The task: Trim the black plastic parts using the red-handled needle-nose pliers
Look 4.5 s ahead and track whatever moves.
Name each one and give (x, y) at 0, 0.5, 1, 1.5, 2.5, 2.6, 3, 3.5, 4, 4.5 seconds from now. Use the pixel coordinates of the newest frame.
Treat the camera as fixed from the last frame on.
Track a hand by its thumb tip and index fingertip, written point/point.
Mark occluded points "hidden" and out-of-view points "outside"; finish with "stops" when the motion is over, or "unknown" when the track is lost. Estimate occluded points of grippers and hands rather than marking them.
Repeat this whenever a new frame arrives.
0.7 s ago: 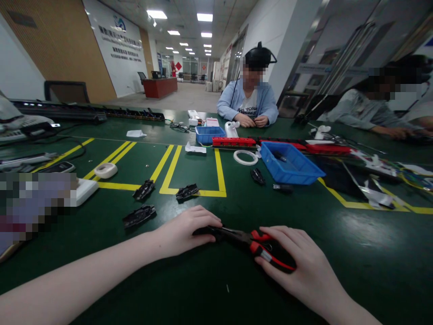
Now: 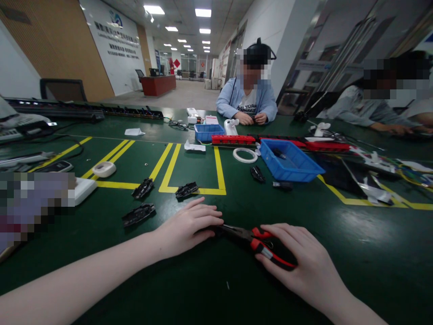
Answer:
black plastic part: (216, 229) (225, 223) (222, 226) (214, 231) (215, 235) (215, 235) (216, 235) (215, 228) (212, 230) (211, 226)
left hand: (211, 231)/(226, 224) (213, 233)/(225, 221) (216, 242)/(220, 227) (217, 246)/(223, 227) (217, 253)/(218, 237) (216, 251)/(219, 236) (217, 252)/(217, 236) (217, 252)/(215, 232) (218, 253)/(223, 217) (217, 247)/(223, 210)
right hand: (264, 250)/(261, 228) (262, 253)/(260, 229) (261, 255)/(260, 229) (262, 258)/(256, 235) (262, 258)/(256, 233) (262, 258)/(256, 233) (262, 257)/(257, 232) (260, 257)/(255, 234) (260, 258)/(255, 235) (262, 257)/(258, 231)

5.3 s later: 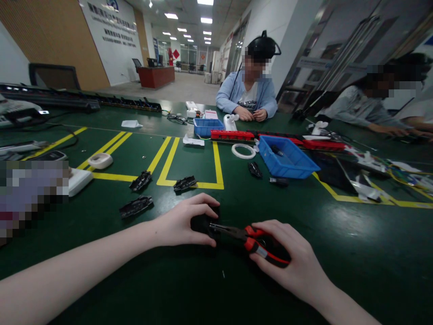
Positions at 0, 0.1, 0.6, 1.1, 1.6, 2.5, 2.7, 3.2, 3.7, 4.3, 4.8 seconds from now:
left hand: (213, 245)/(220, 221) (213, 245)/(220, 220) (212, 247)/(218, 224) (210, 247)/(221, 218) (212, 248)/(225, 214) (215, 244)/(225, 210) (215, 244)/(225, 210) (215, 244)/(225, 208) (212, 245)/(228, 209) (214, 249)/(226, 214) (214, 250)/(227, 214)

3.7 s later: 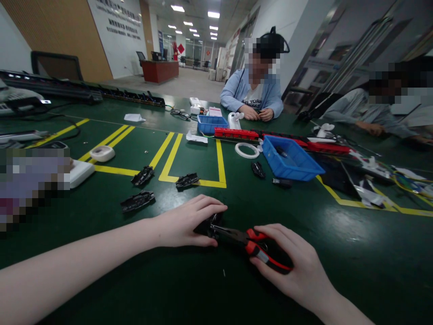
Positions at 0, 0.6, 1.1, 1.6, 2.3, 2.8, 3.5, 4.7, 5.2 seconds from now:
left hand: (214, 243)/(231, 208) (216, 248)/(229, 213) (216, 249)/(230, 213) (216, 253)/(228, 220) (213, 249)/(228, 209) (214, 244)/(232, 209) (214, 240)/(227, 208) (215, 245)/(229, 202) (216, 249)/(230, 204)
right hand: (256, 253)/(254, 228) (257, 254)/(256, 229) (258, 255)/(257, 228) (257, 256)/(257, 230) (264, 251)/(265, 226) (263, 251)/(263, 225) (261, 249)/(261, 224) (256, 249)/(256, 222) (258, 251)/(256, 225)

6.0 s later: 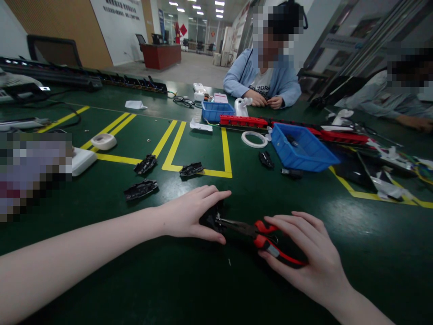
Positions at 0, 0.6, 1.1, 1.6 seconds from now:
red-handled needle-nose pliers: (261, 235) (260, 238) (260, 244) (259, 236)
left hand: (223, 242)/(234, 192) (220, 242)/(224, 208) (221, 256)/(215, 217) (223, 236)/(209, 210)

